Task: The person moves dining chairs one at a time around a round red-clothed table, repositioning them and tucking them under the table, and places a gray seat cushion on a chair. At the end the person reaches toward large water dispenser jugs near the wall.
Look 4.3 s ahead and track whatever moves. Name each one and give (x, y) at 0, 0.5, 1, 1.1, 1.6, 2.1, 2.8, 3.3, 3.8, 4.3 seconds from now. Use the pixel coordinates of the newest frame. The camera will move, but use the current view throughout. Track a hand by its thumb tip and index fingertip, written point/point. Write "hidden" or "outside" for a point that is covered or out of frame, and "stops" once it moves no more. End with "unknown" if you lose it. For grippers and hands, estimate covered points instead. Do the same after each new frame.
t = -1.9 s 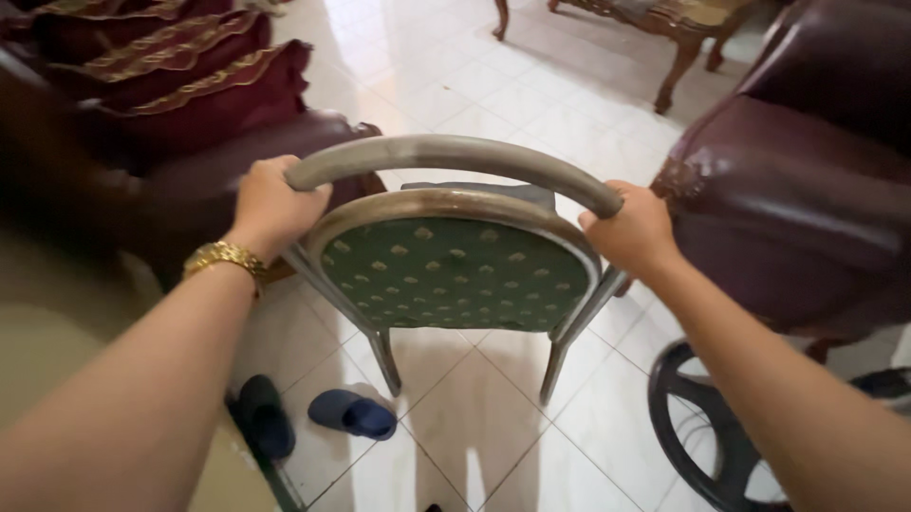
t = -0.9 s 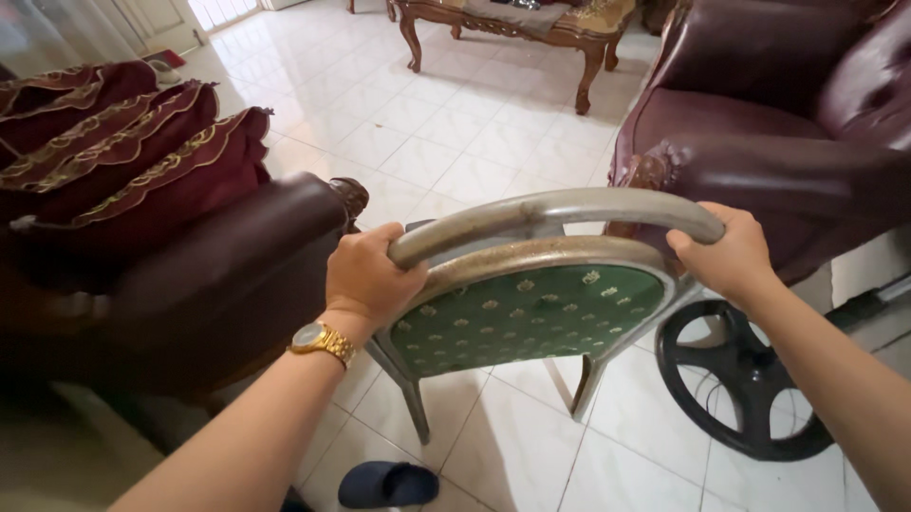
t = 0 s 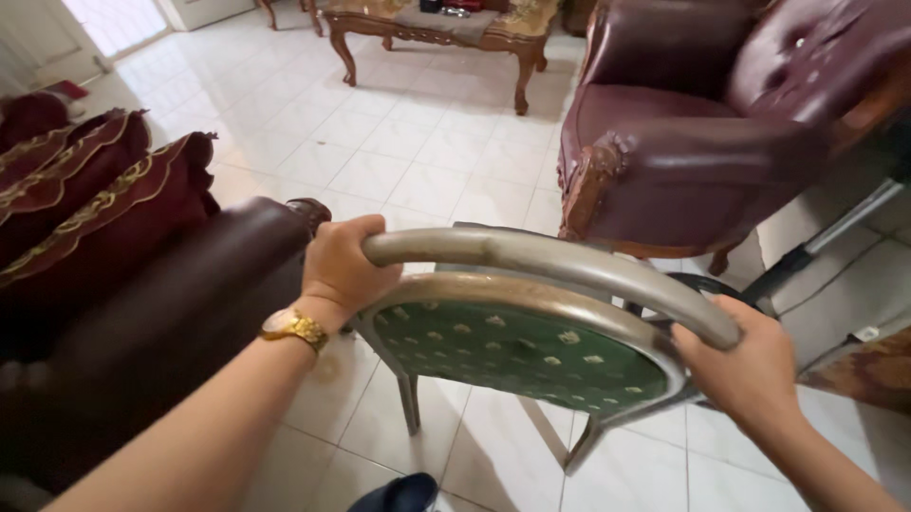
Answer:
green padded metal chair: (515, 346) (512, 411) (438, 475) (435, 481) (398, 490) (330, 390) (303, 408) outside outside outside
left hand: (396, 247)/(388, 246) (437, 290)/(427, 276) (405, 323)/(411, 302) (401, 322)/(400, 296) (395, 291)/(401, 284) (411, 292)/(428, 297) (340, 406)/(364, 417) outside outside outside
right hand: (680, 326)/(686, 311) (732, 506)/outside outside outside outside outside outside outside outside outside

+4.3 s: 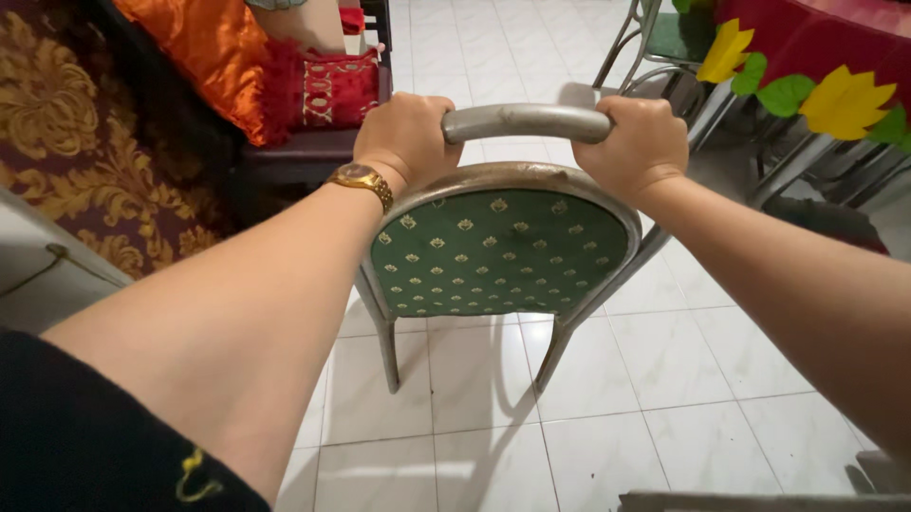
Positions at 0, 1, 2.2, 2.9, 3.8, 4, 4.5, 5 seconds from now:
green padded metal chair: (495, 253) (468, 255) (455, 269) (500, 310) (693, 342) (708, 318) (703, 285) (712, 286)
left hand: (452, 128)/(451, 130) (413, 147)/(413, 140) (416, 178)/(403, 167) (458, 223)/(451, 216) (686, 230)/(678, 213) (704, 200)/(695, 188) (670, 148)/(665, 151) (646, 160)/(647, 153)
right hand: (574, 123)/(585, 119) (540, 122)/(550, 116) (521, 125)/(528, 119) (577, 182)/(579, 170) (817, 224)/(819, 214) (845, 210)/(845, 203) (829, 194)/(832, 189) (840, 246)/(842, 254)

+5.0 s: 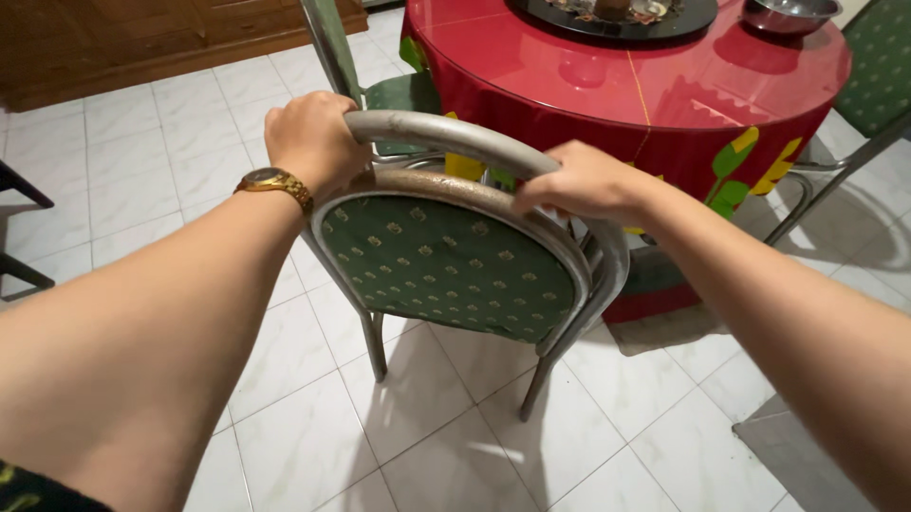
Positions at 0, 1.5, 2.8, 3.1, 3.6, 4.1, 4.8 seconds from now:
green padded metal chair: (448, 260) (434, 222) (331, 249) stops
gray tufted seat cushion: (418, 230) (418, 230) (418, 230) (418, 230) (418, 230) (441, 208) (465, 212)
left hand: (359, 149)/(360, 141) (352, 100)/(353, 95) (537, 233)/(530, 212) (505, 238)/(505, 224) (425, 261)/(413, 247) (427, 256)/(413, 242) (443, 251)/(426, 239)
right hand: (520, 205)/(535, 207) (495, 156)/(508, 155) (566, 270)/(574, 267) (568, 293)/(581, 286) (517, 272)/(532, 271) (516, 241)/(517, 257) (512, 236)/(510, 250)

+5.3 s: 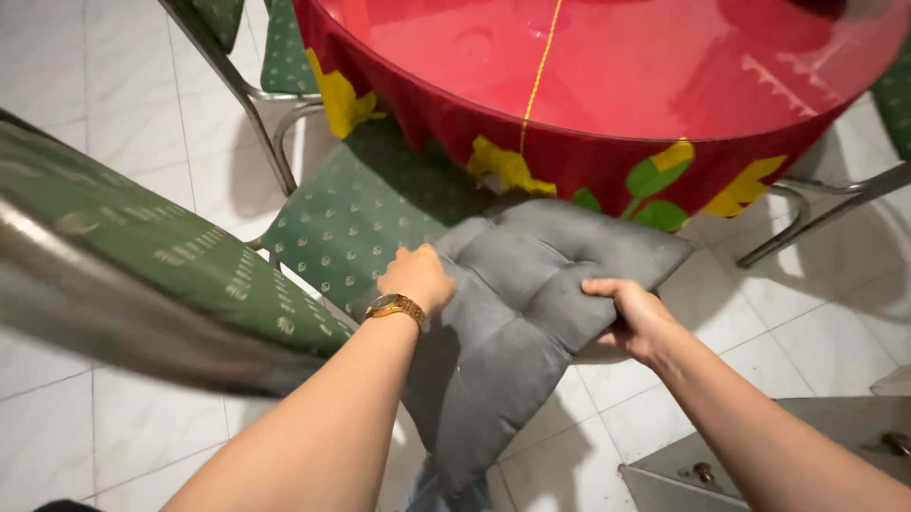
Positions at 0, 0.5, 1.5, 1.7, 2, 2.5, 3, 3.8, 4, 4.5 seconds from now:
gray tufted seat cushion: (520, 313) outside (409, 0) outside outside (102, 70) (324, 213) (235, 199) stops
left hand: (440, 283)/(428, 260) (469, 274)/(462, 252) outside outside outside (130, 94)/(151, 84) (218, 115)/(235, 112) (164, 97)/(185, 94) (144, 72)/(166, 69) outside
right hand: (589, 283)/(583, 290) (842, 203)/(812, 198) outside outside outside (342, 72)/(369, 88) (454, 233)/(492, 235) (342, 160)/(361, 158) (245, 81)/(274, 74) outside

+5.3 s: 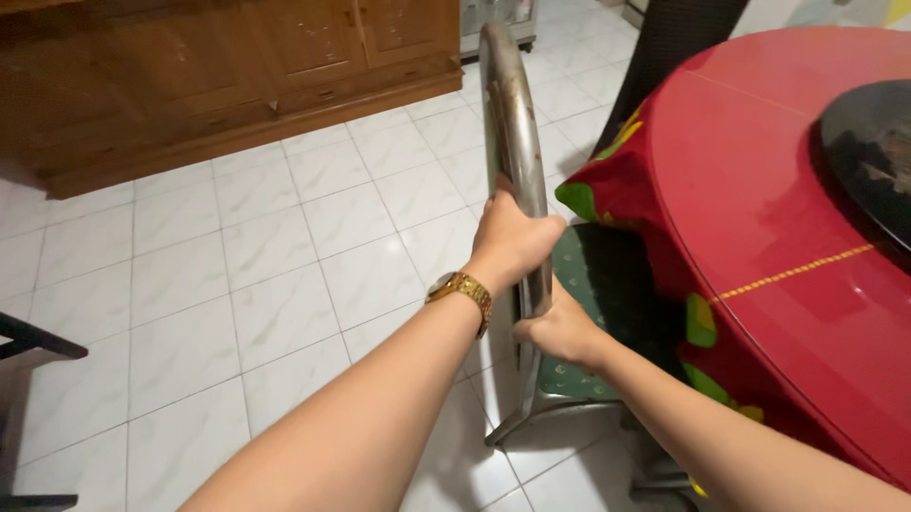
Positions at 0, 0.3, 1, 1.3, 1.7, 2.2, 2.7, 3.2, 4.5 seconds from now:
green padded metal chair: (555, 292) (549, 259) (530, 228) (532, 211) (546, 192) (603, 178) stops
dark wicker chair: (676, 50) (676, 50) (676, 50) (676, 50) (676, 50) (676, 50) (676, 50) (699, 48) (710, 20)
left hand: (554, 220)/(516, 182) (527, 159)/(511, 129) (494, 80)/(484, 56) (500, 58)/(491, 40) (523, 41)/(511, 22) outside outside outside outside
right hand: (517, 331)/(520, 261) (494, 264)/(507, 205) (464, 167)/(485, 125) (470, 140)/(489, 100) (482, 121)/(504, 85) outside outside outside outside

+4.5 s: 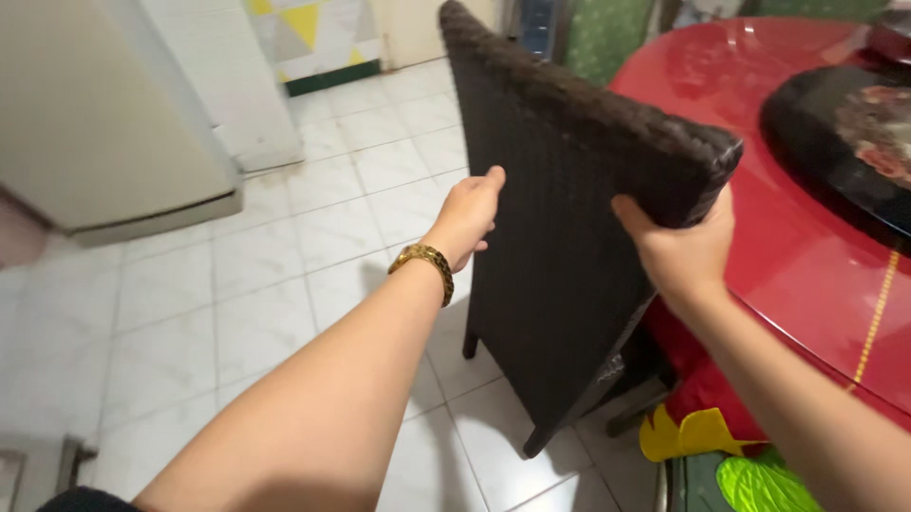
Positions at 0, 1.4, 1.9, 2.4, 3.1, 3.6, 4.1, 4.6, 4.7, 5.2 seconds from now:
dark wicker chair: (569, 256) (601, 360) (601, 360) (601, 360) hidden hidden hidden hidden hidden hidden
green padded metal chair: (605, 36) (605, 36) (605, 36) (605, 36) (615, 102) (659, 147) (660, 182) (660, 182) hidden hidden
left hand: (499, 171)/(497, 190) (476, 106)/(487, 135) (417, 22)/(430, 46) outside/(468, 2) outside outside outside outside outside outside
right hand: (619, 201)/(668, 164) (459, 241)/(491, 236) (429, 112)/(448, 109) (478, 35)/(506, 29) outside outside outside outside outside outside

